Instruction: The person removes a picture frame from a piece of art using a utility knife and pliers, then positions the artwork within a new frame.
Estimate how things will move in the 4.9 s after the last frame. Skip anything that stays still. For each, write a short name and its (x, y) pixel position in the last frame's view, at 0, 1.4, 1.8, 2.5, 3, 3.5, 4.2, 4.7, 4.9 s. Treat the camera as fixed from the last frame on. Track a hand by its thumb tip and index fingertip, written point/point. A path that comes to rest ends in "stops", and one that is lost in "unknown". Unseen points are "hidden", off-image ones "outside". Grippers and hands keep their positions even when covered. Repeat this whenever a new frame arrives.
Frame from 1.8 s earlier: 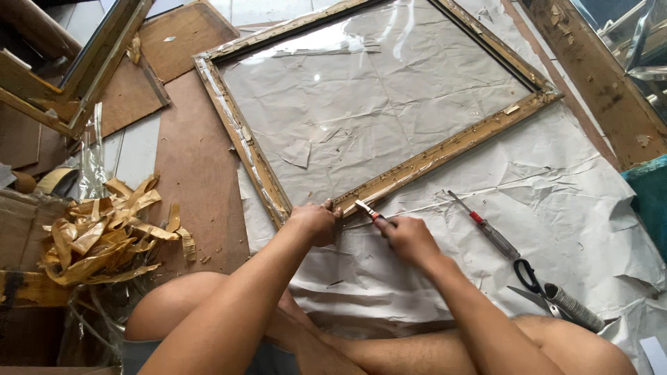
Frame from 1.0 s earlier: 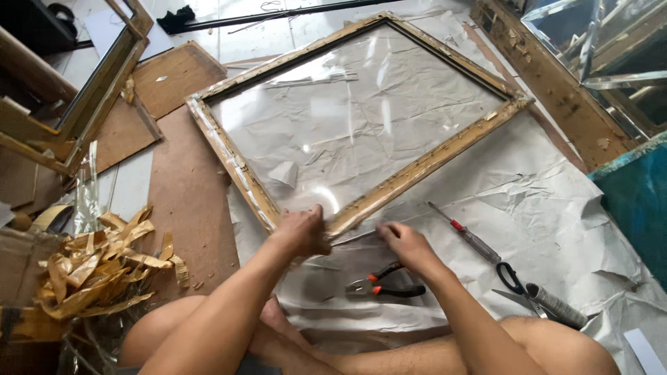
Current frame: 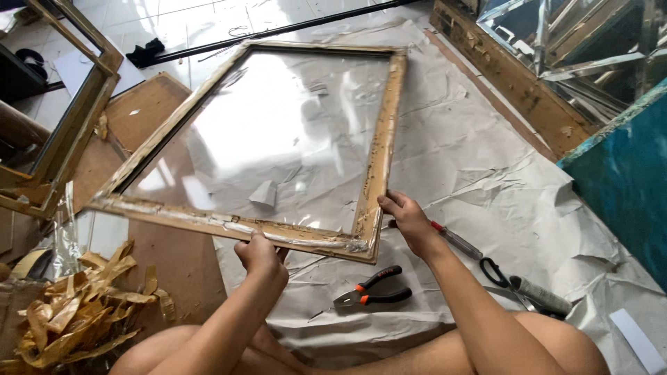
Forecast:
wooden picture frame with glass: (276, 141) (266, 147) (264, 149) (264, 141) (265, 142) (264, 143) (259, 145) (273, 142) (277, 144)
orange and black pliers: (371, 292) (371, 292) (371, 292) (371, 292) (371, 292) (371, 292) (371, 292) (373, 292) (398, 277)
screwdriver with red collar: (450, 236) (474, 246) (420, 257) (399, 243) (387, 244) (388, 244) (452, 223) (433, 252) (433, 252)
left hand: (256, 229)/(245, 239) (320, 255)/(325, 235) (337, 255)/(338, 225) (380, 258)/(376, 227) (375, 261)/(375, 227) (373, 261)/(374, 229) (377, 263)/(374, 226) (371, 257)/(375, 227) (377, 251)/(376, 228)
right hand: (376, 197)/(373, 192) (471, 257)/(494, 242) (418, 263)/(421, 255) (407, 252)/(405, 239) (386, 258)/(388, 236) (394, 243)/(396, 234) (451, 219)/(455, 216) (387, 314)/(365, 302) (398, 281)/(415, 291)

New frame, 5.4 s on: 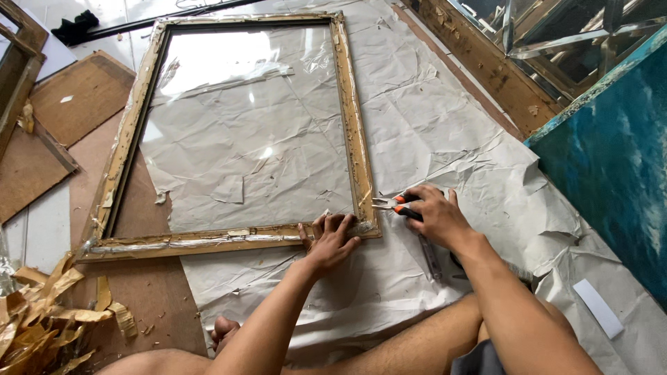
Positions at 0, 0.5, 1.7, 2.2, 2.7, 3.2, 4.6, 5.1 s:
orange and black pliers: (403, 205) (408, 211) (408, 204) (414, 204) (414, 207) (406, 207) (445, 208) (445, 208)
screwdriver with red collar: (427, 254) (427, 254) (427, 254) (427, 254) (427, 254) (427, 254) (390, 238) (390, 240)
left hand: (359, 238)/(352, 214) (360, 238)/(351, 216) (364, 236)/(354, 216) (363, 235)/(353, 218) (367, 234)/(355, 215) (365, 234)/(354, 216) (354, 253)/(350, 216) (356, 252)/(353, 216)
right hand: (408, 223)/(409, 214) (415, 225)/(415, 218) (419, 217)/(420, 212) (423, 218)/(423, 211) (411, 217)/(421, 216) (404, 220)/(414, 216) (395, 247)/(395, 230) (394, 245)/(388, 236)

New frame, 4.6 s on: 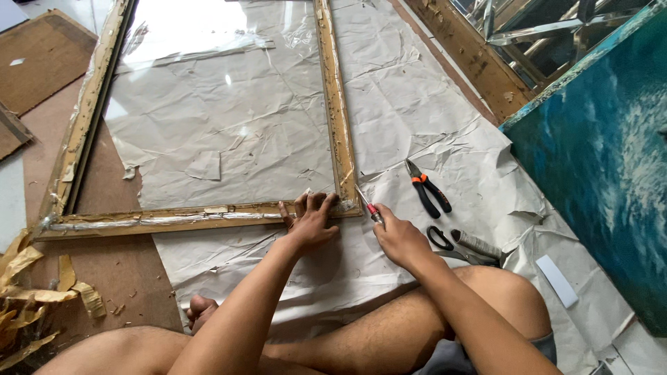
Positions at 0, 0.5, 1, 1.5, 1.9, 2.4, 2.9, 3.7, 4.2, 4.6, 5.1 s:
wooden picture frame with glass: (211, 99) (210, 100) (221, 100) (225, 94) (227, 92) (217, 94) (219, 87) (219, 105) (218, 103) (227, 98) outside
orange and black pliers: (425, 187) (425, 187) (425, 187) (424, 180) (422, 181) (381, 195) (382, 202) (422, 199) stops
screwdriver with red collar: (374, 214) (374, 217) (379, 217) (403, 214) (403, 214) (403, 214) (403, 214) (381, 232) (391, 214) (397, 214) hidden
left hand: (336, 232)/(333, 196) (338, 230)/(336, 195) (339, 229)/(336, 199) (340, 228)/(337, 195) (342, 227)/(337, 194) (341, 227)/(335, 195) (343, 230)/(336, 197) (340, 231)/(336, 194) (339, 231)/(335, 193) (344, 232)/(337, 194) outside
right hand: (377, 224)/(377, 209) (376, 223)/(370, 215) (376, 199)/(368, 217) (399, 204)/(413, 192) (416, 191)/(423, 198) (380, 208)/(386, 205) (383, 190)/(383, 204) (375, 252)/(387, 236) (392, 220)/(385, 209) (393, 221)/(392, 207) outside

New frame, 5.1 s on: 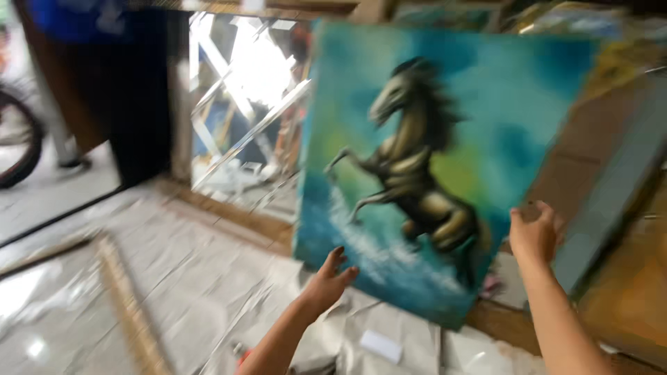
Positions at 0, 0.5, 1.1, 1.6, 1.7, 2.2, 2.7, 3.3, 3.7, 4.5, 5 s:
horse painting on teal canvas: (427, 167) (427, 186) (421, 181) (292, 133) (239, 125) (145, 221) (233, 319) outside outside outside outside
left hand: (354, 267)/(343, 249) (374, 206)/(357, 197) (275, 183)/(256, 175) outside outside unknown
right hand: (517, 208)/(536, 205) (558, 166)/(548, 183) (554, 149)/(545, 160) (425, 78)/(423, 93) (372, 81)/(375, 103) (260, 154)/(283, 181) (364, 196)/(351, 180) (127, 371)/(122, 355) (109, 369)/(111, 357) outside outside

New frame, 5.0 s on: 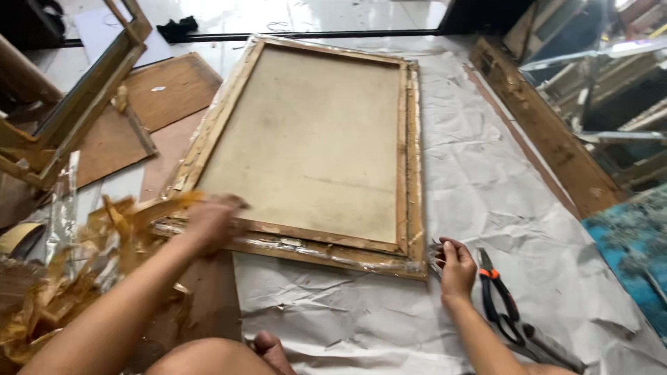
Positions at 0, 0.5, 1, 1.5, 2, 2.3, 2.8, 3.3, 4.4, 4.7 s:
wooden picture frame with glass: (307, 161) (307, 161) (307, 161) (307, 161) (307, 161) (307, 161) (307, 161) (312, 151) (324, 150) (323, 149)
screwdriver with red collar: (451, 288) (451, 288) (451, 288) (451, 288) (451, 288) (451, 288) (451, 288) (437, 289) (456, 277) (456, 280)
horse painting on teal canvas: (311, 146) (316, 144) (299, 82) outside outside outside outside stops
bunch of torn brown tape strips: (109, 260) (178, 196) (92, 295) hidden hidden hidden hidden (75, 312) stops
left hand: (242, 229)/(249, 207) (281, 228)/(279, 215) (84, 251)/(40, 243) (225, 169)/(189, 155) outside outside (431, 262)/(431, 257) (338, 283)/(345, 248) (338, 268)/(341, 241) (340, 270)/(342, 241)
right hand: (447, 245)/(442, 239) (400, 260)/(410, 222) (448, 131)/(419, 114) unknown

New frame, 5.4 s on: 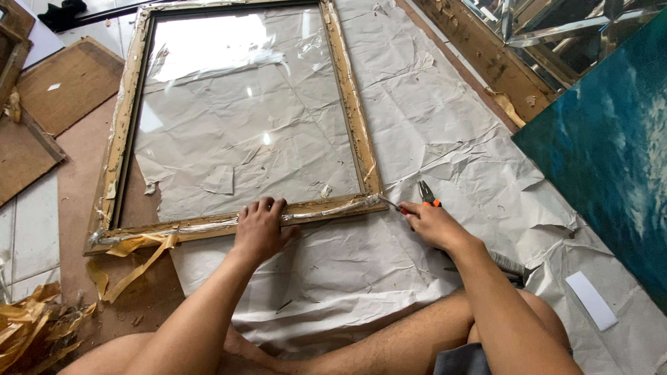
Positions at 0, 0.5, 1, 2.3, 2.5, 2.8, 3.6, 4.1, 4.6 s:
wooden picture frame with glass: (240, 112) (216, 110) (210, 112) (205, 130) (203, 131) (195, 125) (158, 136) (138, 145) (132, 146)
screwdriver with red collar: (404, 210) (362, 236) (360, 217) (362, 238) (363, 241) (365, 234) (360, 233) stops
left hand: (294, 230)/(284, 203) (304, 244)/(299, 219) (311, 246)/(300, 222) (307, 239)/(312, 215) (307, 241)/(304, 217) (315, 233)/(301, 214) (332, 223)/(315, 203) stops
right hand: (407, 214)/(400, 204) (360, 245)/(353, 235) (355, 220)/(349, 206) (368, 249)/(353, 231) (368, 252)/(354, 234) (369, 248)/(356, 232) (349, 236)/(355, 224) (346, 233)/(354, 222) (350, 231)/(347, 224)

